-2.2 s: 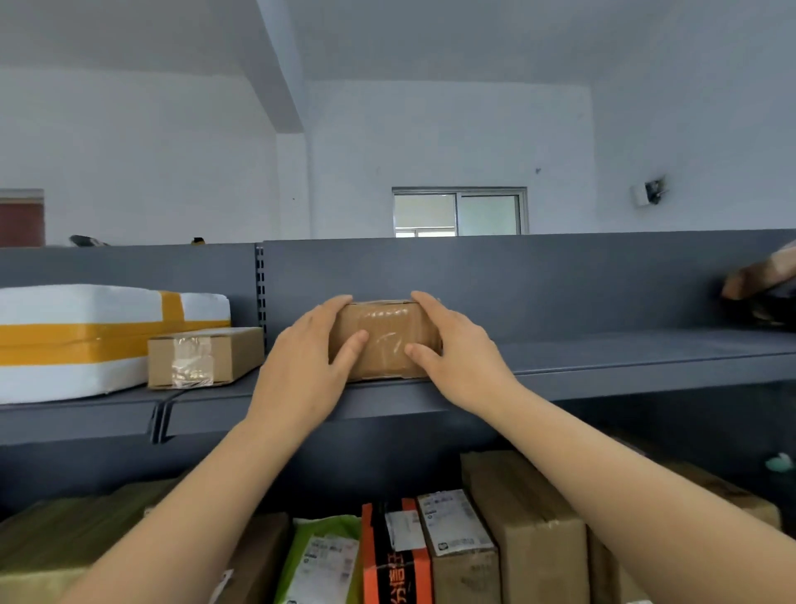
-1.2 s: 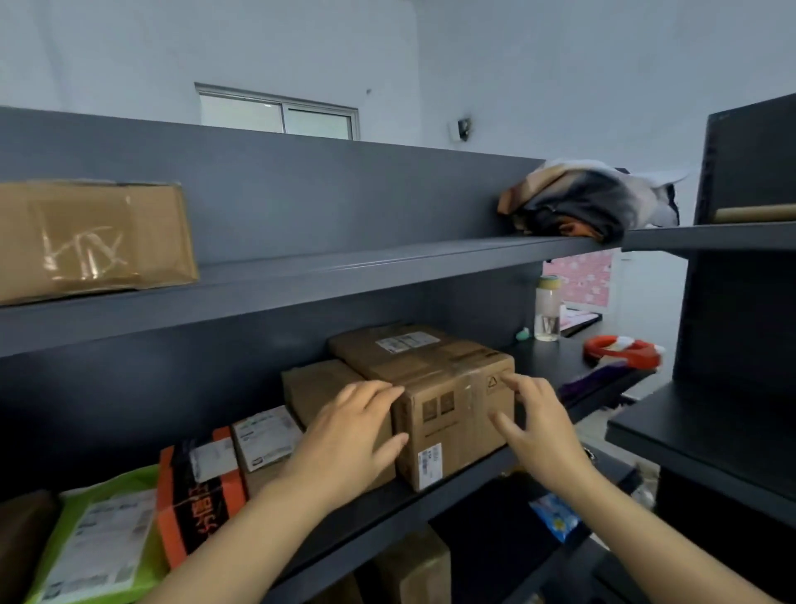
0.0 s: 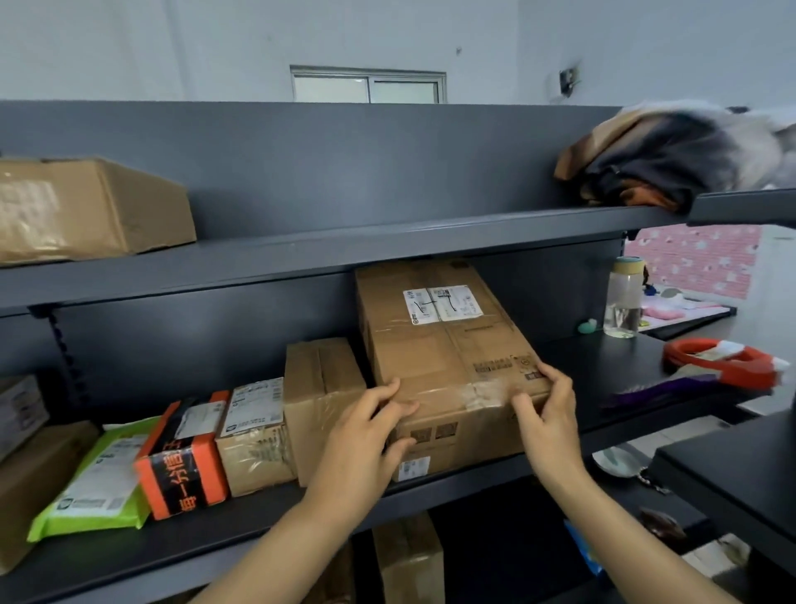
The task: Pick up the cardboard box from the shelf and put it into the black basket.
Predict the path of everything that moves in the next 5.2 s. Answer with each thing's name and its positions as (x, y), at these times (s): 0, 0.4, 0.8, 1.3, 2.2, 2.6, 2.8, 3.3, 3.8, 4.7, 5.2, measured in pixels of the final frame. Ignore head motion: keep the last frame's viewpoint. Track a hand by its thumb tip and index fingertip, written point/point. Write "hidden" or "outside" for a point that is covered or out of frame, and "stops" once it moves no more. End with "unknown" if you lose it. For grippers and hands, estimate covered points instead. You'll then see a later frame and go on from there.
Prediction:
large cardboard box with QR codes: (445, 367) (457, 360) (450, 367) (442, 390) (468, 376) (487, 374) stops
medium oblong cardboard box: (323, 401) (323, 401) (323, 401) (323, 401) (331, 407) (336, 401) (344, 412) (349, 401) (369, 396) (382, 408) (382, 408)
left hand: (412, 449)/(416, 408) (416, 449)/(424, 414) (408, 420)/(423, 385) (390, 399)/(400, 370) (320, 412)/(317, 372) (349, 421)/(321, 392) (368, 410)/(330, 378) (342, 372)/(313, 374) (343, 383)/(318, 397) (204, 442)/(184, 423) (171, 475)/(173, 418)
right hand: (515, 390)/(535, 361) (523, 407)/(548, 374) (517, 380)/(541, 352) (479, 395)/(496, 346) (409, 410)/(403, 352) (420, 406)/(420, 348) (417, 401)/(420, 348) (422, 398)/(420, 346) (420, 400)/(421, 346) (270, 434)/(266, 381) (218, 463)/(207, 410)

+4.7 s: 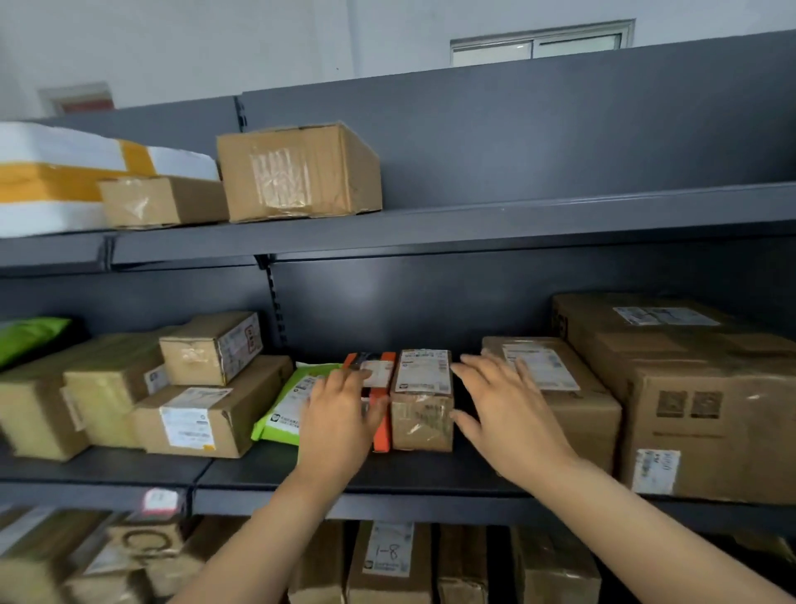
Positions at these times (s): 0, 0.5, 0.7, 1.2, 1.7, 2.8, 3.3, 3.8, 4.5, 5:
small narrow cardboard box with white label: (422, 399) (417, 393) (436, 396) (460, 399) (459, 397) (484, 398) stops
orange and black box: (372, 396) (355, 401) (344, 397) (355, 380) (356, 385) (390, 411) (394, 410) (404, 409) stops
lime green mailer bag: (294, 405) (294, 405) (294, 405) (294, 405) (294, 405) (313, 401) (328, 413) (301, 406) stops
left hand: (382, 395)/(366, 374) (352, 416)/(354, 367) (353, 404)/(345, 373) (334, 373)/(334, 357) (337, 379)/(332, 358) (288, 430)/(310, 409) (291, 450)/(320, 423) (181, 399)/(189, 376) (133, 403)/(141, 351) (113, 366)/(139, 354)
right hand: (447, 402)/(445, 350) (390, 416)/(383, 366) (396, 412)/(406, 379) (425, 424)/(422, 371) (405, 394)/(405, 354) (372, 430)/(358, 377) (364, 431)/(357, 378) (262, 402)/(282, 358) (139, 343)/(189, 313) (152, 383)/(172, 320)

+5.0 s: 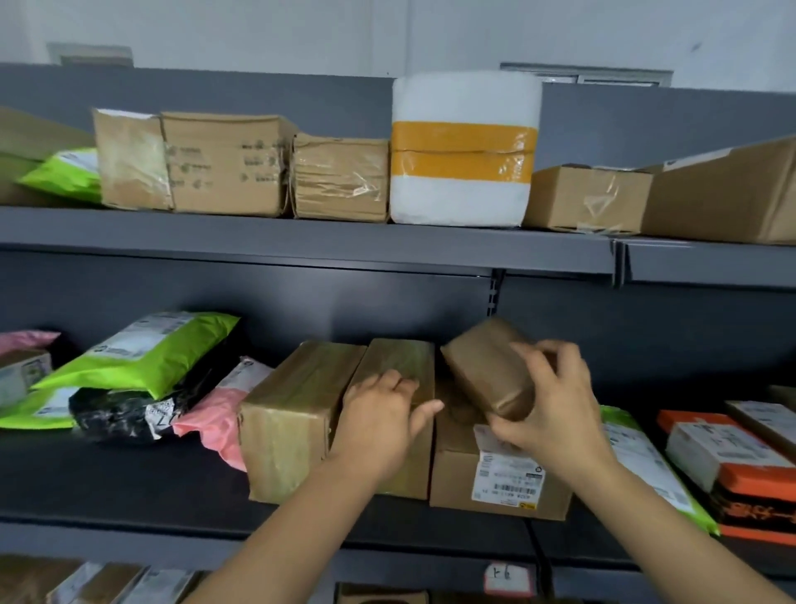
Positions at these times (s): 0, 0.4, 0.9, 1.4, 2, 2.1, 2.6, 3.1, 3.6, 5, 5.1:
small cardboard box with red-stamped label: (494, 366) (532, 398) (525, 399) (596, 459) (690, 549) (721, 591) hidden hidden hidden hidden hidden
left hand: (443, 396)/(416, 377) (471, 400)/(450, 368) (507, 448)/(513, 404) (547, 491)/(548, 407) (631, 592)/(634, 444) outside/(656, 466) unknown
right hand: (485, 421)/(508, 344) (540, 505)/(493, 398) (528, 427)/(557, 358) (623, 539)/(646, 418) outside/(762, 495) outside unknown

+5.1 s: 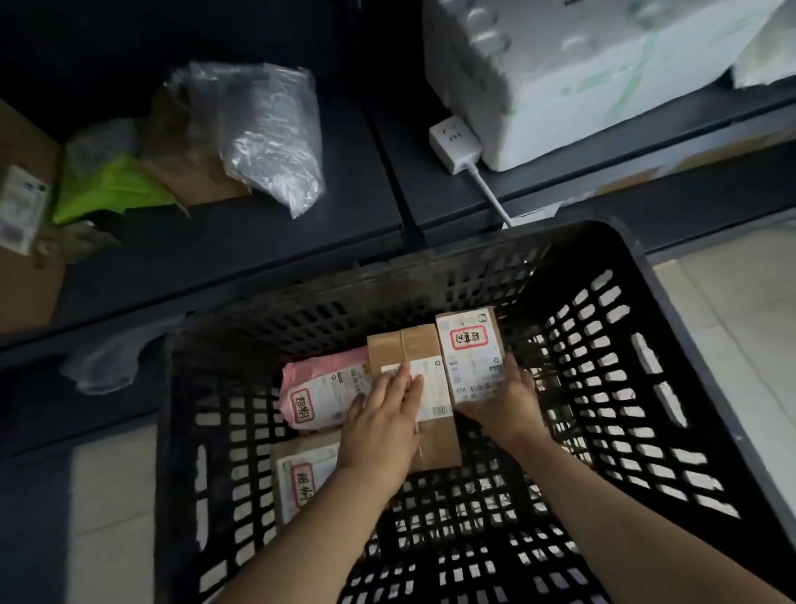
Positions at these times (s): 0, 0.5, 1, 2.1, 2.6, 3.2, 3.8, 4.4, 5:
left hand: (421, 421)/(418, 362) (289, 448)/(270, 357) unknown
right hand: (456, 403)/(502, 355) (451, 387)/(454, 318) unknown

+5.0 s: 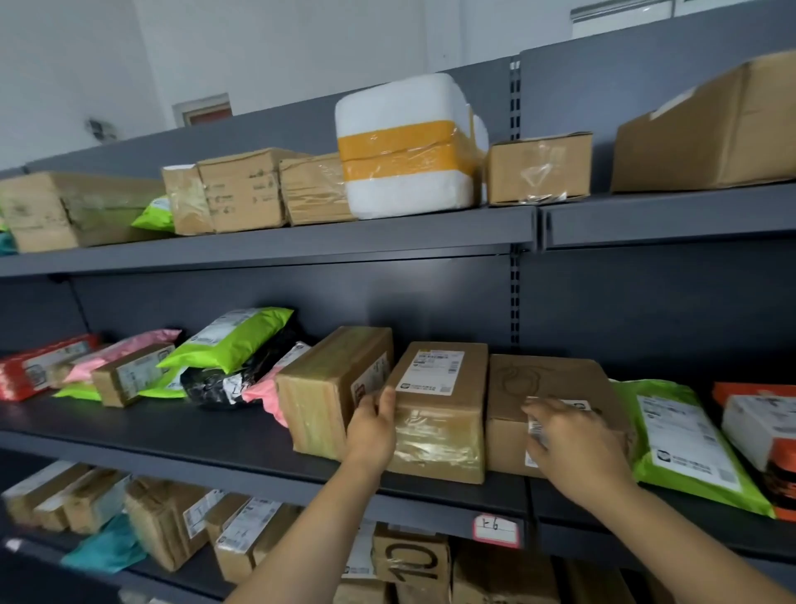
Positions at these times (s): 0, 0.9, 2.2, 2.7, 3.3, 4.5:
yellow-taped cardboard box with red-stamped label: (333, 390) (334, 388) (256, 427) outside hidden hidden
left hand: (385, 385)/(382, 390) (332, 408)/(292, 367) (183, 462)/(221, 429) outside unknown
right hand: (520, 422)/(513, 388) (438, 413)/(422, 386) (239, 436)/(308, 398) outside unknown

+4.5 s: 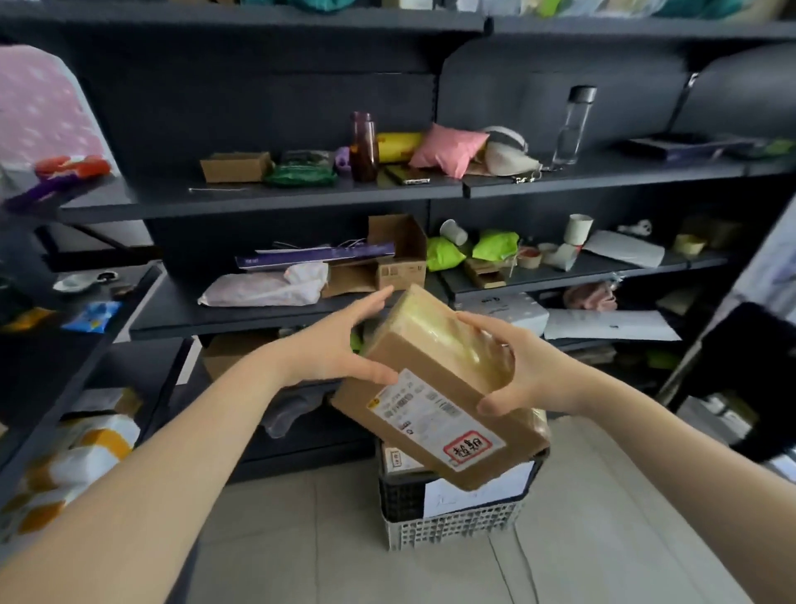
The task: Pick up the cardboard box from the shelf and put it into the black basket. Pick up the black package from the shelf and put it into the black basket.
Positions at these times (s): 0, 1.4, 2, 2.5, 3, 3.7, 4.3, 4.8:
yellow-taped cardboard box with red-stamped label: (442, 389) (487, 415) (489, 444) (488, 445) (488, 423) hidden hidden hidden
left hand: (404, 378)/(398, 285) (460, 405)/(460, 418) (462, 439)/(459, 447) (461, 444)/(451, 438) (449, 410)/(445, 408) (295, 450)/(281, 434) unknown
right hand: (468, 407)/(450, 315) (503, 397)/(508, 399) (510, 427)/(513, 428) (498, 450)/(499, 439) (493, 420)/(489, 407) (354, 313)/(328, 290) unknown

